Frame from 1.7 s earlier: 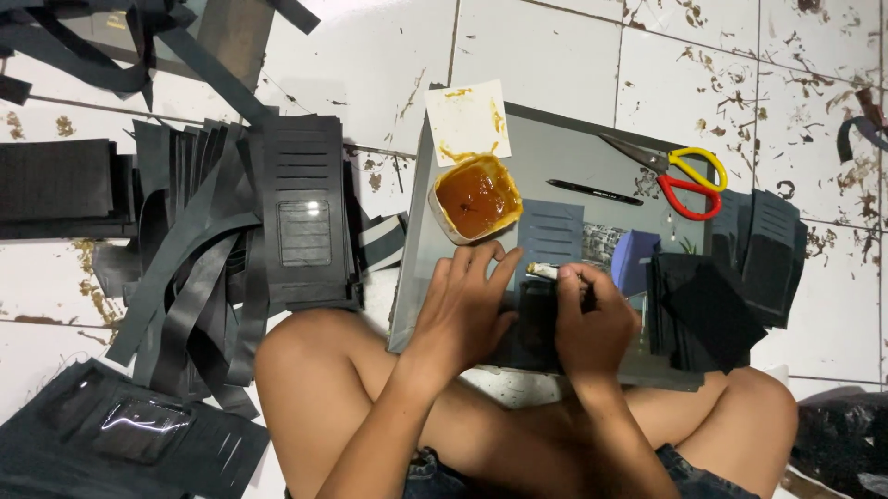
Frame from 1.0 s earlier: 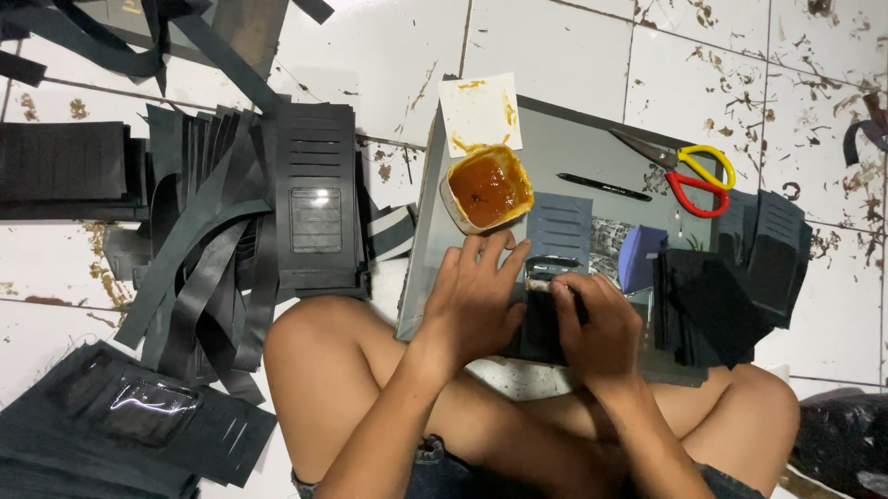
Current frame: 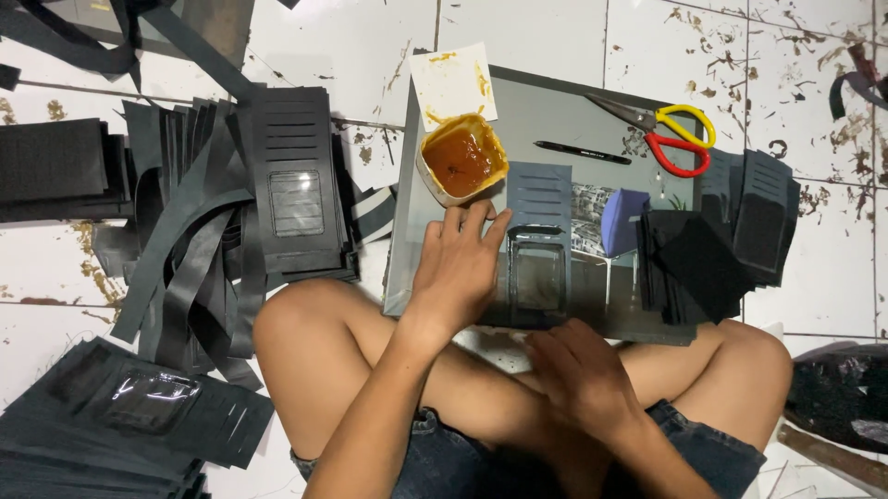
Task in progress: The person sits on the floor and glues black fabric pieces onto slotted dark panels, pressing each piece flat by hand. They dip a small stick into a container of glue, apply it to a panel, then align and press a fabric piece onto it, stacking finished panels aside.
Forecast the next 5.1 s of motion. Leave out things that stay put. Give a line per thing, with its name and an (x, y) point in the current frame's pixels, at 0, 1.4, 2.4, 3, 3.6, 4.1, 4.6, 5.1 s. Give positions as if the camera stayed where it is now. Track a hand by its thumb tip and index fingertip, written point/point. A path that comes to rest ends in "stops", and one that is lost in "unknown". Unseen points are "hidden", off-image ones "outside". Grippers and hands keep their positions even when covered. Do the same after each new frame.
small white glue stick: hidden (529, 186) (554, 194) (576, 233) (576, 276) (569, 322) (528, 324) (576, 324)
left hand: (491, 251)/(501, 207) (494, 247)/(506, 214) (487, 235)/(503, 213) (504, 238)/(506, 217) stops
right hand: (531, 355)/(527, 340) (537, 203)/(542, 181) (582, 181)/(572, 177) (584, 227)/(582, 227) (579, 273)/(579, 270) (571, 327)/(567, 330) (523, 332)/(520, 328) (594, 331)/(598, 324)

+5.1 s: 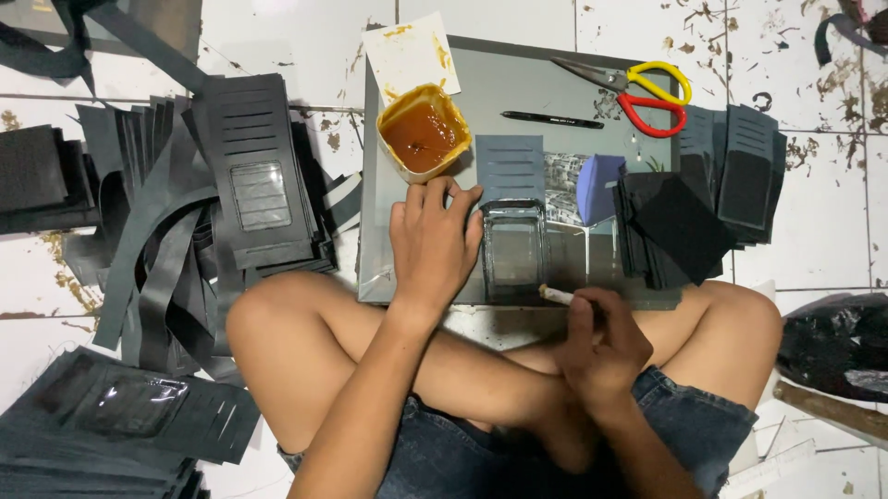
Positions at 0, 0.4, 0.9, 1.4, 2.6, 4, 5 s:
small white glue stick: (561, 297) (523, 302) (523, 301) (538, 303) (551, 202) (484, 224) (574, 161)
left hand: (475, 212)/(474, 187) (480, 214)/(481, 192) (480, 214)/(481, 192) (481, 213)/(481, 191) (481, 214)/(481, 193) (456, 220)/(478, 192) (474, 214)/(478, 204)
right hand: (580, 302)/(583, 294) (528, 300)/(524, 296) (533, 298)/(529, 295) (562, 306)/(550, 304) (561, 198)/(559, 196) (484, 216)/(483, 216) (575, 177)/(589, 179)

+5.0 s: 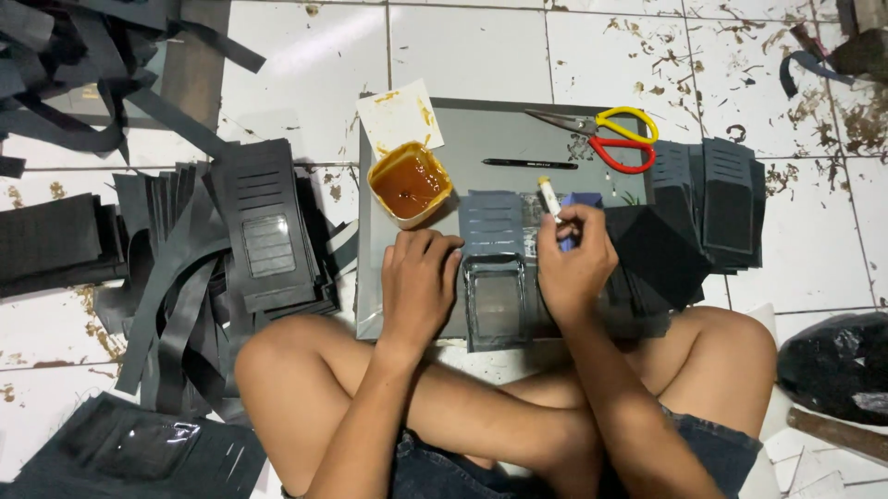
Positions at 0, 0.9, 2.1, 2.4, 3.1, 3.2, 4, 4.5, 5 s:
small white glue stick: (551, 200) (549, 171) stops
black fabric piece: (663, 258) (663, 258) (660, 252) (659, 254) (500, 317) (500, 315) stops
left hand: (459, 254)/(462, 245) (445, 263)/(465, 212) (357, 283)/(388, 290) (364, 291)/(391, 291) (478, 311)/(478, 316) (477, 311)/(478, 316) (481, 298)/(476, 308) (479, 295)/(469, 306) (479, 295)/(468, 306)
right hand: (550, 215)/(561, 216) (539, 235)/(525, 211) (634, 253)/(642, 254) (679, 274)/(689, 274) (529, 298)/(530, 290) (529, 295)/(531, 288) (532, 279)/(535, 279) (527, 278)/(533, 280) (523, 278)/(531, 283)

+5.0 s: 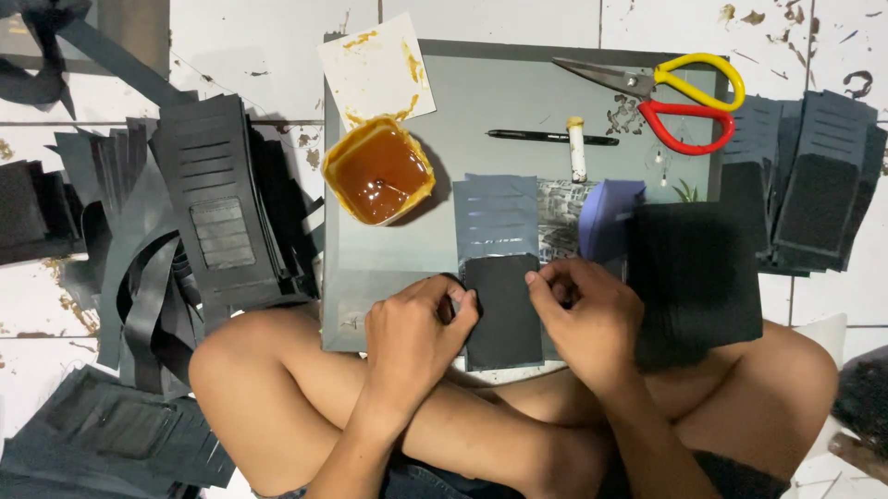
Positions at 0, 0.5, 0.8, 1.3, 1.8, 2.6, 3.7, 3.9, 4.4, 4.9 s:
left hand: (470, 298)/(456, 309) (470, 299)/(454, 309) (469, 301)/(455, 311) (470, 298)/(452, 300) (459, 291)/(467, 256) (446, 292)/(469, 250) (474, 278)/(456, 269) (469, 279)/(455, 270) (455, 274)/(454, 273) (464, 260)/(457, 262)
right hand: (530, 278)/(540, 285) (531, 281)/(547, 283) (531, 279)/(542, 281) (531, 278)/(541, 280) (542, 280)/(544, 267) (490, 323)/(484, 276) (499, 316)/(487, 277) (519, 298)/(502, 272) (551, 293)/(544, 266) (492, 351)/(467, 303)

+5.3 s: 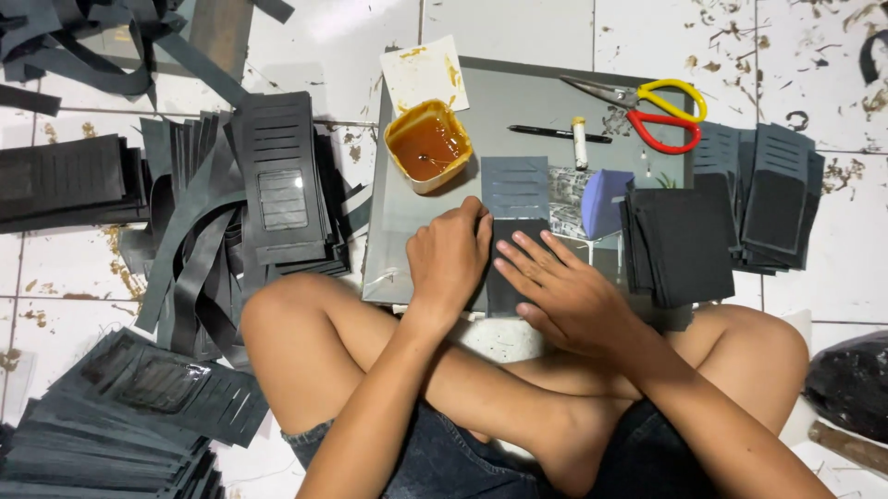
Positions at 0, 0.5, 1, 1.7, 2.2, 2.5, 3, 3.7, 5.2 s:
left hand: (485, 222)/(479, 222) (486, 213)/(479, 217) (485, 210)/(478, 214) (485, 210)/(481, 215) (489, 210)/(483, 218) (489, 212)/(484, 215) (489, 212)/(483, 216) (490, 215)/(486, 210) (496, 213)/(507, 199)
right hand: (520, 307)/(498, 262) (525, 333)/(491, 298) (525, 332)/(499, 286) (520, 318)/(507, 254) (503, 323)/(486, 267) (509, 353)/(483, 299) (519, 276)/(522, 224) (531, 280)/(514, 235) (558, 257)/(545, 217)

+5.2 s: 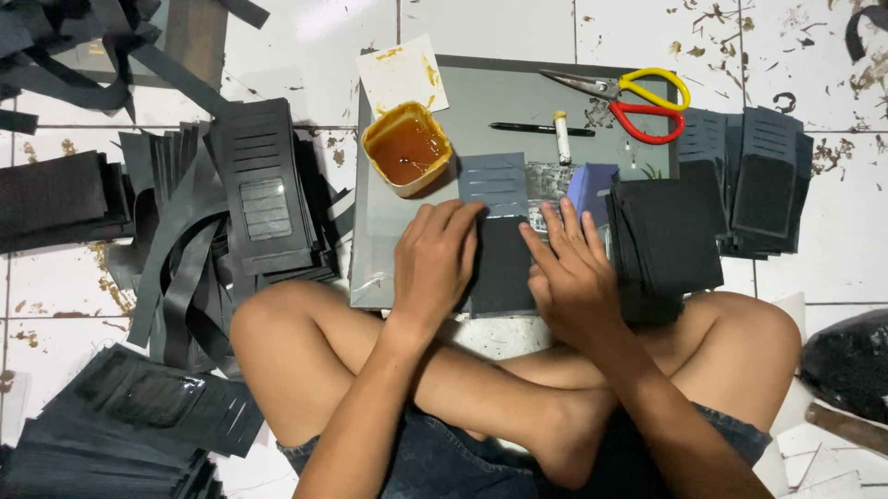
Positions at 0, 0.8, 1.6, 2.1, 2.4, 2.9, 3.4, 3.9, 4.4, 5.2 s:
left hand: (472, 221)/(482, 206) (500, 254)/(525, 199) (502, 250)/(514, 200) (475, 219)/(513, 193) (476, 215)/(504, 194) (465, 212)/(505, 192) (459, 209)/(502, 189) (449, 205)/(499, 187) (449, 241)/(465, 240) (457, 229)/(484, 220)
right hand: (538, 262)/(522, 222) (542, 334)/(518, 301) (527, 337)/(503, 290) (491, 328)/(475, 278) (499, 349)/(473, 310) (504, 335)/(485, 286) (478, 314)/(465, 273) (487, 343)/(479, 287) (502, 282)/(498, 255) (532, 266)/(533, 262)

